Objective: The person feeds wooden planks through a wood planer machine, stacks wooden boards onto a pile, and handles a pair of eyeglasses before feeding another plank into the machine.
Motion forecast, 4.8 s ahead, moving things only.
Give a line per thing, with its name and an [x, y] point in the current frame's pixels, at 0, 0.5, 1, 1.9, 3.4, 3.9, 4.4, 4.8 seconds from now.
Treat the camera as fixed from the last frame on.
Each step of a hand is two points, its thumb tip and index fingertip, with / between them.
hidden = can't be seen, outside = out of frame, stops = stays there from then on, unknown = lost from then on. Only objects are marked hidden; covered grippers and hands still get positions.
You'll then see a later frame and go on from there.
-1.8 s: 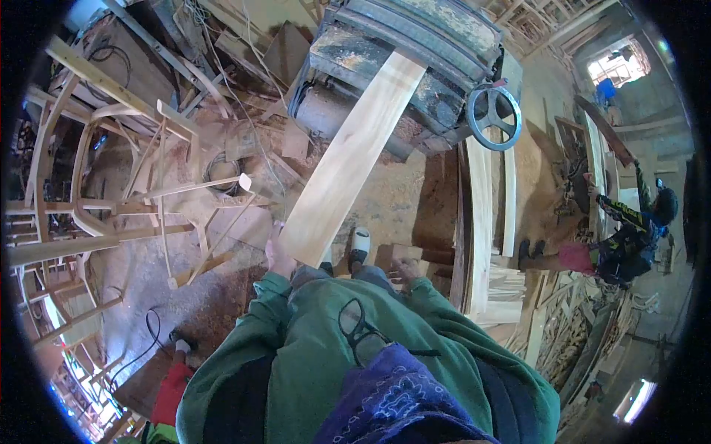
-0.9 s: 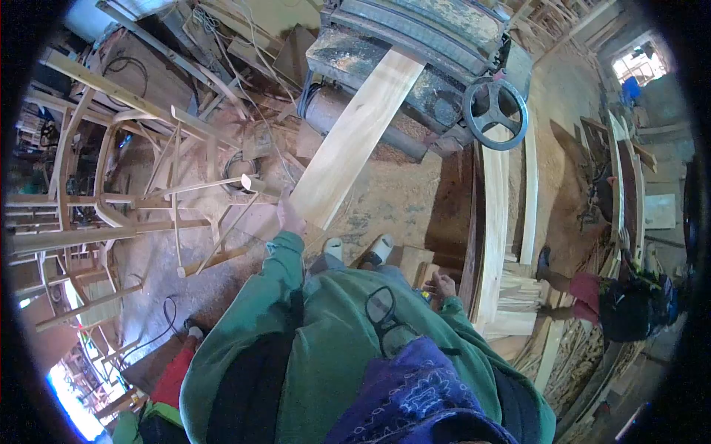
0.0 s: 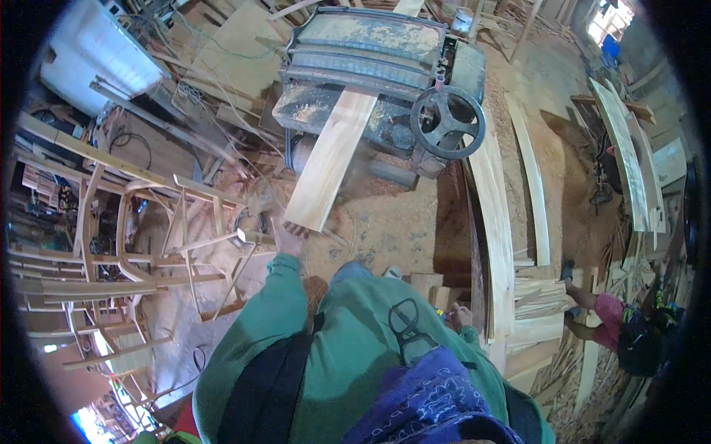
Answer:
long pale wooden plank: [337, 142] [411, 5] stops
left hand: [273, 217]/[293, 217] [339, 256]/[335, 264] [355, 75]/[349, 73] [376, 41]/[361, 26] [377, 39]/[358, 26] [386, 40]/[369, 26] stops
right hand: [454, 301]/[451, 310] [452, 300]/[445, 309] [456, 257]/[456, 267] [474, 250]/[474, 258] [525, 135]/[520, 140] [473, 31]/[469, 38] [436, 17]/[434, 25] [424, 16]/[422, 24]

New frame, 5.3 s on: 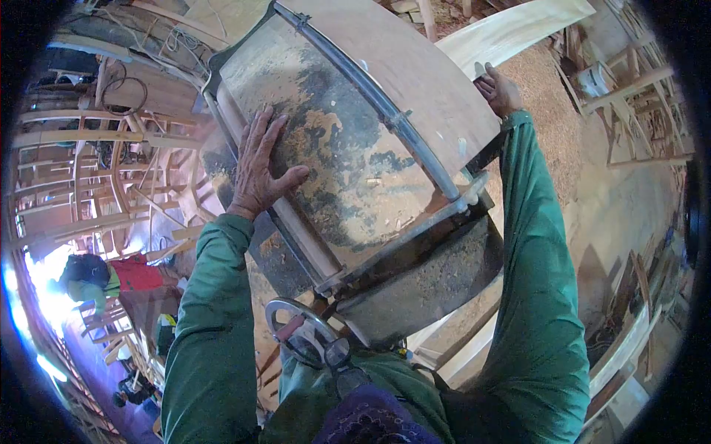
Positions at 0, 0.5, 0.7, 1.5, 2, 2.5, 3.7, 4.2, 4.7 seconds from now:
long pale wooden plank: [502, 34] [500, 34] [500, 34] [511, 21] [505, 29] [495, 33] [471, 19] [491, 32] [495, 32]
right hand: [486, 65]/[480, 72] [491, 56]/[484, 61] [487, 45]/[483, 46] [456, 43]/[454, 28] [455, 42]/[455, 32] [498, 53]/[486, 62] [474, 17]/[481, 19] [506, 23]/[500, 23] [496, 52]/[497, 43]

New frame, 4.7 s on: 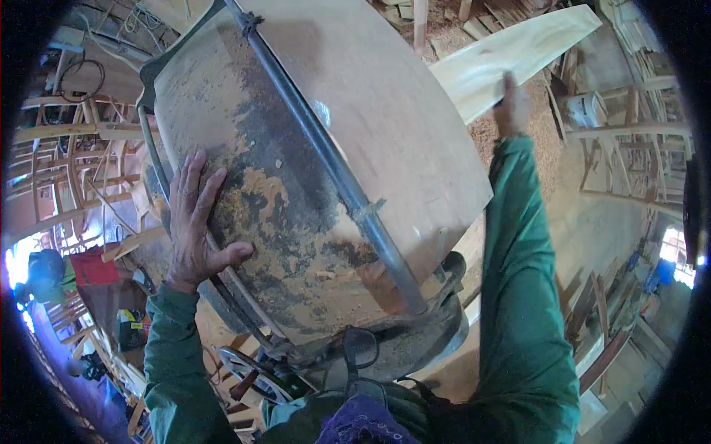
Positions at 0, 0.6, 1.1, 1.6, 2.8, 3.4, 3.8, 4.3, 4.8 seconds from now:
long pale wooden plank: [505, 61] [518, 207] [521, 212] [523, 207] outside outside [302, 440] [246, 422] [231, 401]
left hand: [256, 249]/[222, 171] [257, 244]/[224, 168] [254, 244]/[224, 174] [249, 246]/[220, 183] outside outside/[333, 436] [249, 441]/[267, 435] [227, 418]/[246, 415] [220, 400]/[237, 397]
right hand: [500, 83]/[504, 74] [531, 204]/[522, 204] [540, 225]/[531, 218] [532, 232]/[524, 231] outside/[381, 440] outside/[370, 429] outside/[304, 438] [228, 443]/[229, 436] [197, 418]/[196, 414]

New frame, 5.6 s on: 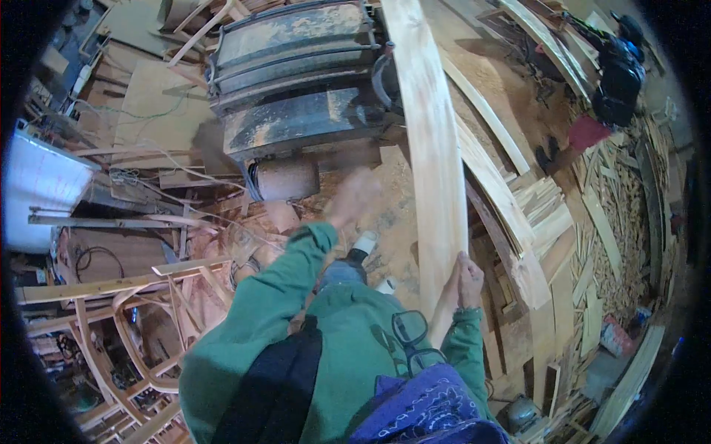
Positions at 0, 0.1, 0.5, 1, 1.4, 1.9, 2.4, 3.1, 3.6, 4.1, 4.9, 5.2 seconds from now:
long pale wooden plank: [435, 166] [435, 157] [440, 153] [442, 181] [433, 244] [395, 276] [377, 251] [360, 216] [362, 224] [357, 218] [355, 211] [359, 225]
left hand: [379, 188]/[369, 175] [348, 147]/[328, 127] [354, 104]/[334, 89] [402, 128]/[422, 139] [412, 206]/[416, 201] [379, 250]/[380, 248] [361, 220]/[360, 222] [346, 176]/[343, 186] [359, 250]/[361, 251] [361, 255]/[364, 257] [358, 241]/[359, 238] [361, 246]/[362, 241]
right hand: [463, 255]/[459, 271] [464, 257]/[460, 273] [470, 261]/[467, 282] [467, 329]/[459, 346] [469, 368]/[461, 382] [449, 387]/[445, 394] [420, 373]/[414, 384] [397, 339]/[391, 350] [397, 317]/[393, 331] [395, 295]/[389, 311] [387, 264]/[384, 277] [398, 306]/[396, 318]

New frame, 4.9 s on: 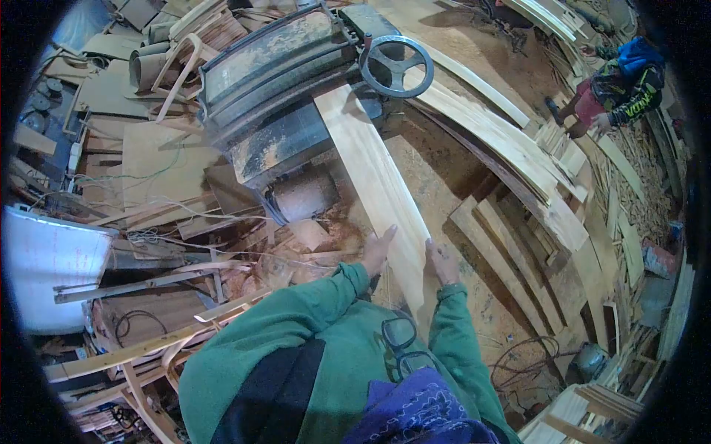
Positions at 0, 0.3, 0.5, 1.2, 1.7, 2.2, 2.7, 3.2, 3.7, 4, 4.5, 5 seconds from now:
long pale wooden plank: [383, 200] [392, 213] [398, 220] [405, 224] [407, 224] [405, 221] [412, 216] [408, 200] [389, 176] [384, 168] [385, 144] [376, 130]
left hand: [394, 228]/[394, 226] [399, 231]/[398, 228] [402, 234]/[401, 230] [397, 230]/[395, 225] [400, 235]/[400, 230] [405, 249]/[407, 248] [419, 270]/[420, 269] [403, 258]/[407, 261] [397, 239]/[399, 246] [388, 231]/[391, 234] [406, 208]/[378, 200] [397, 183]/[368, 178]
right hand: [429, 242]/[429, 257] [451, 280]/[452, 293] [463, 301]/[461, 312] [473, 324]/[469, 327] [472, 328]/[468, 326] [462, 315]/[459, 311] [456, 307]/[458, 287] [453, 300]/[458, 275] [451, 274]/[451, 262] [448, 258]/[445, 249] [445, 236]/[436, 228] [429, 208]/[425, 208]

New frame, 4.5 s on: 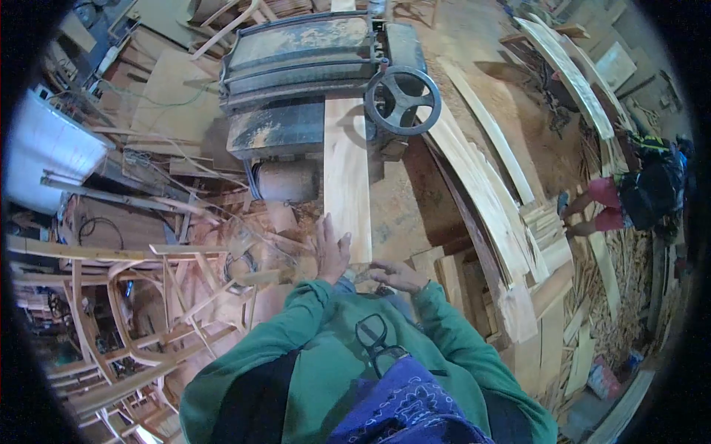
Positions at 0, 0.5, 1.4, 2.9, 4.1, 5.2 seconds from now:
long pale wooden plank: [347, 172] [347, 155] [345, 126] [349, 91] [349, 91] outside
left hand: [347, 236]/[326, 218] [351, 210]/[328, 194] [347, 168]/[329, 153] [330, 76]/[308, 67] [342, 35]/[322, 29] [342, 36]/[321, 32]
right hand: [372, 276]/[371, 265] [369, 245]/[368, 243] [386, 225]/[384, 228] [461, 110]/[459, 115] [363, 12]/[365, 18] [352, 15]/[350, 22]

